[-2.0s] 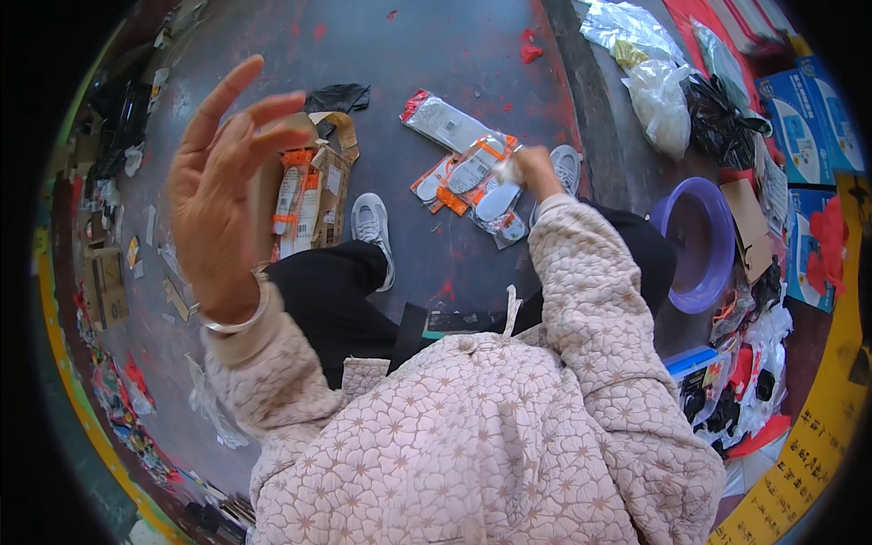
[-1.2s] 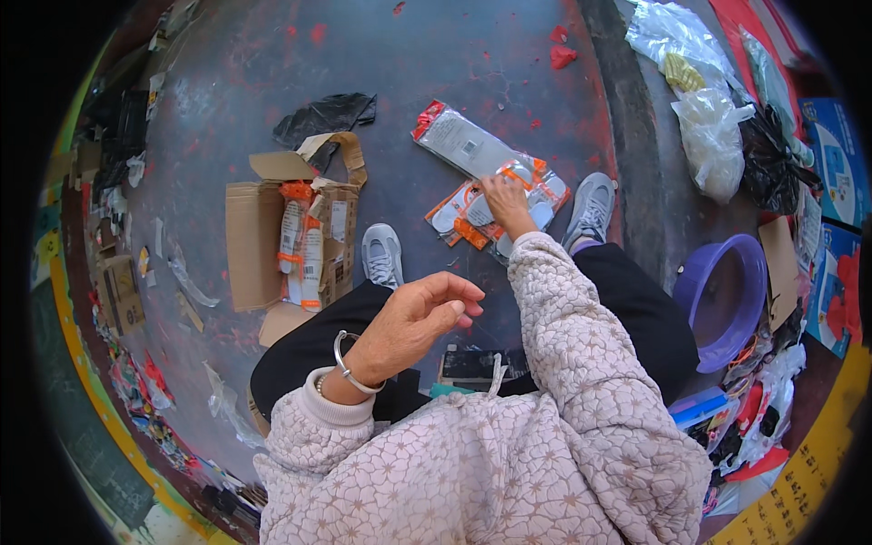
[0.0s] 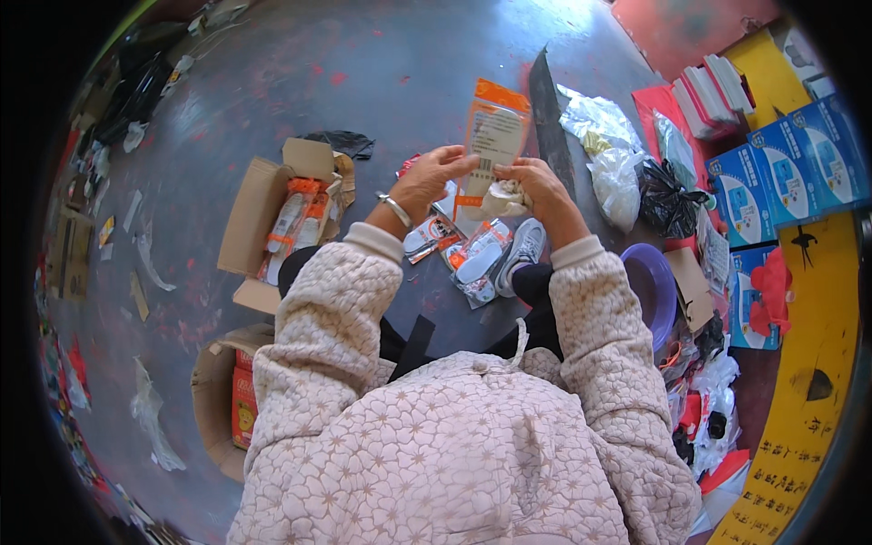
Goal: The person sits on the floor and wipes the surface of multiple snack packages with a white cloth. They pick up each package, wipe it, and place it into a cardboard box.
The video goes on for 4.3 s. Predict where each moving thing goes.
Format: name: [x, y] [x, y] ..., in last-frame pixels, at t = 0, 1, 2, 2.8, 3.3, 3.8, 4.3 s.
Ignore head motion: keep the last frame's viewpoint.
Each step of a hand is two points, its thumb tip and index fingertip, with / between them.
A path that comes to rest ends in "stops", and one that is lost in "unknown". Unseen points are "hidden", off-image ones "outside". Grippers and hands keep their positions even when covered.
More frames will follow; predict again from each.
white cloth: [505, 199] [530, 137] [492, 137] [553, 146] [471, 238] [485, 208] [496, 215]
orange and clear insole package: [495, 143] [504, 108] [490, 175] [459, 168] [410, 138] [444, 143] [486, 134]
left hand: [472, 157]/[467, 153] [530, 153]/[533, 140] [473, 217]/[493, 171] [446, 163]/[467, 157] [397, 131]/[423, 125] [422, 146]/[448, 143] [439, 150]/[444, 151]
right hand: [496, 167]/[491, 168] [541, 123]/[540, 116] [505, 131]/[510, 133] [562, 124]/[552, 131] [464, 194]/[467, 195] [477, 164]/[471, 173] [486, 174]/[489, 175]

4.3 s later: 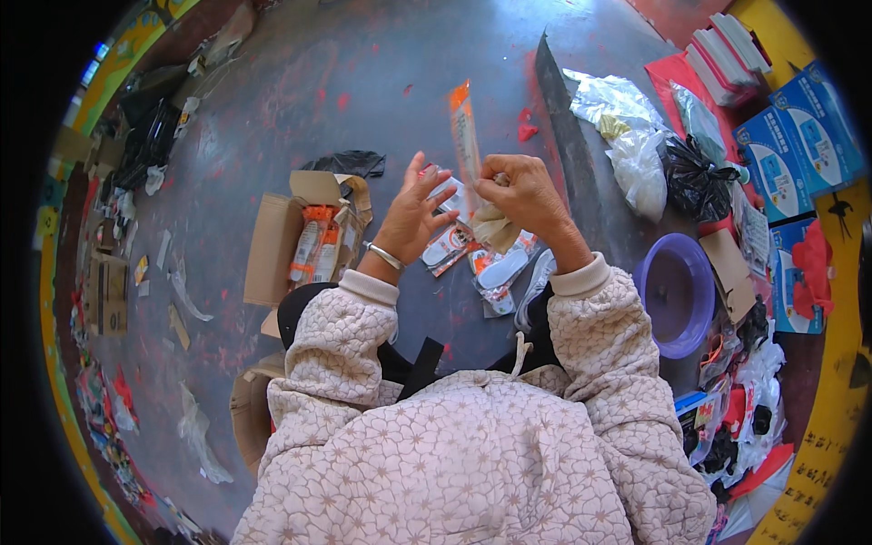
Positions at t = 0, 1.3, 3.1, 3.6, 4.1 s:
white cloth: [495, 228] [545, 135] [477, 211] [472, 177] [523, 185]
orange and clear insole package: [466, 143] [462, 216] [441, 184] [456, 148] [462, 164]
left hand: [425, 167]/[438, 164] [449, 244]/[481, 198] [430, 202]/[444, 181] [406, 168]/[432, 162] [428, 183]/[439, 161]
right hand: [477, 185]/[482, 185] [561, 117]/[561, 116] [466, 182]/[465, 176] [477, 147]/[480, 151] [523, 148]/[533, 160]

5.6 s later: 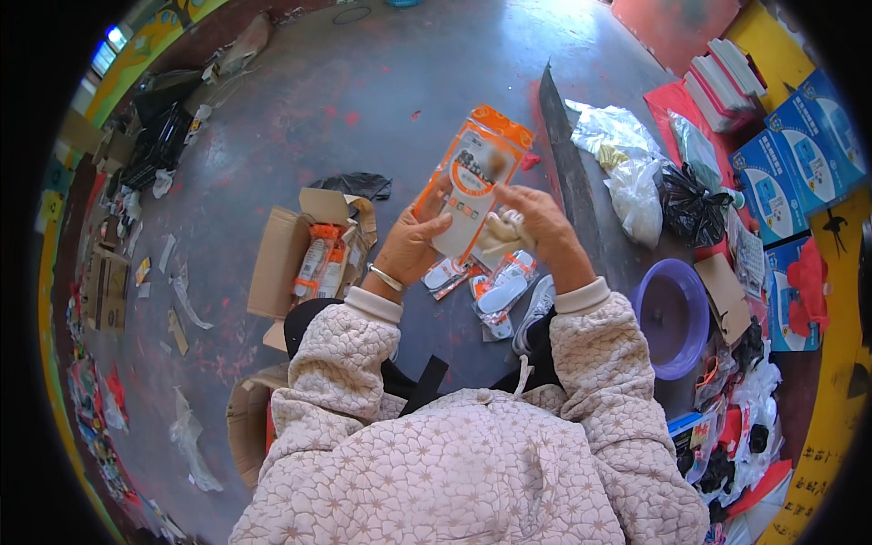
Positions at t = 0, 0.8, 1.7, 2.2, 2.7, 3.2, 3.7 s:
white cloth: [501, 236] [513, 243] [437, 240] [436, 230] [492, 218] [467, 227] [456, 239]
orange and clear insole package: [470, 184] [464, 211] [406, 182] [396, 188] [233, 224] [302, 276] [305, 278]
left hand: [448, 215]/[450, 178] [454, 225]/[471, 216] [416, 197]/[416, 187] [400, 190]/[405, 180] [241, 250]/[237, 231] [301, 302]/[291, 289] [310, 301]/[306, 284]
right hand: [505, 184]/[496, 189] [488, 202]/[485, 210] [453, 205]/[458, 203] [465, 195]/[467, 195] [497, 185]/[504, 184] [467, 201]/[474, 198] [458, 212]/[465, 210]

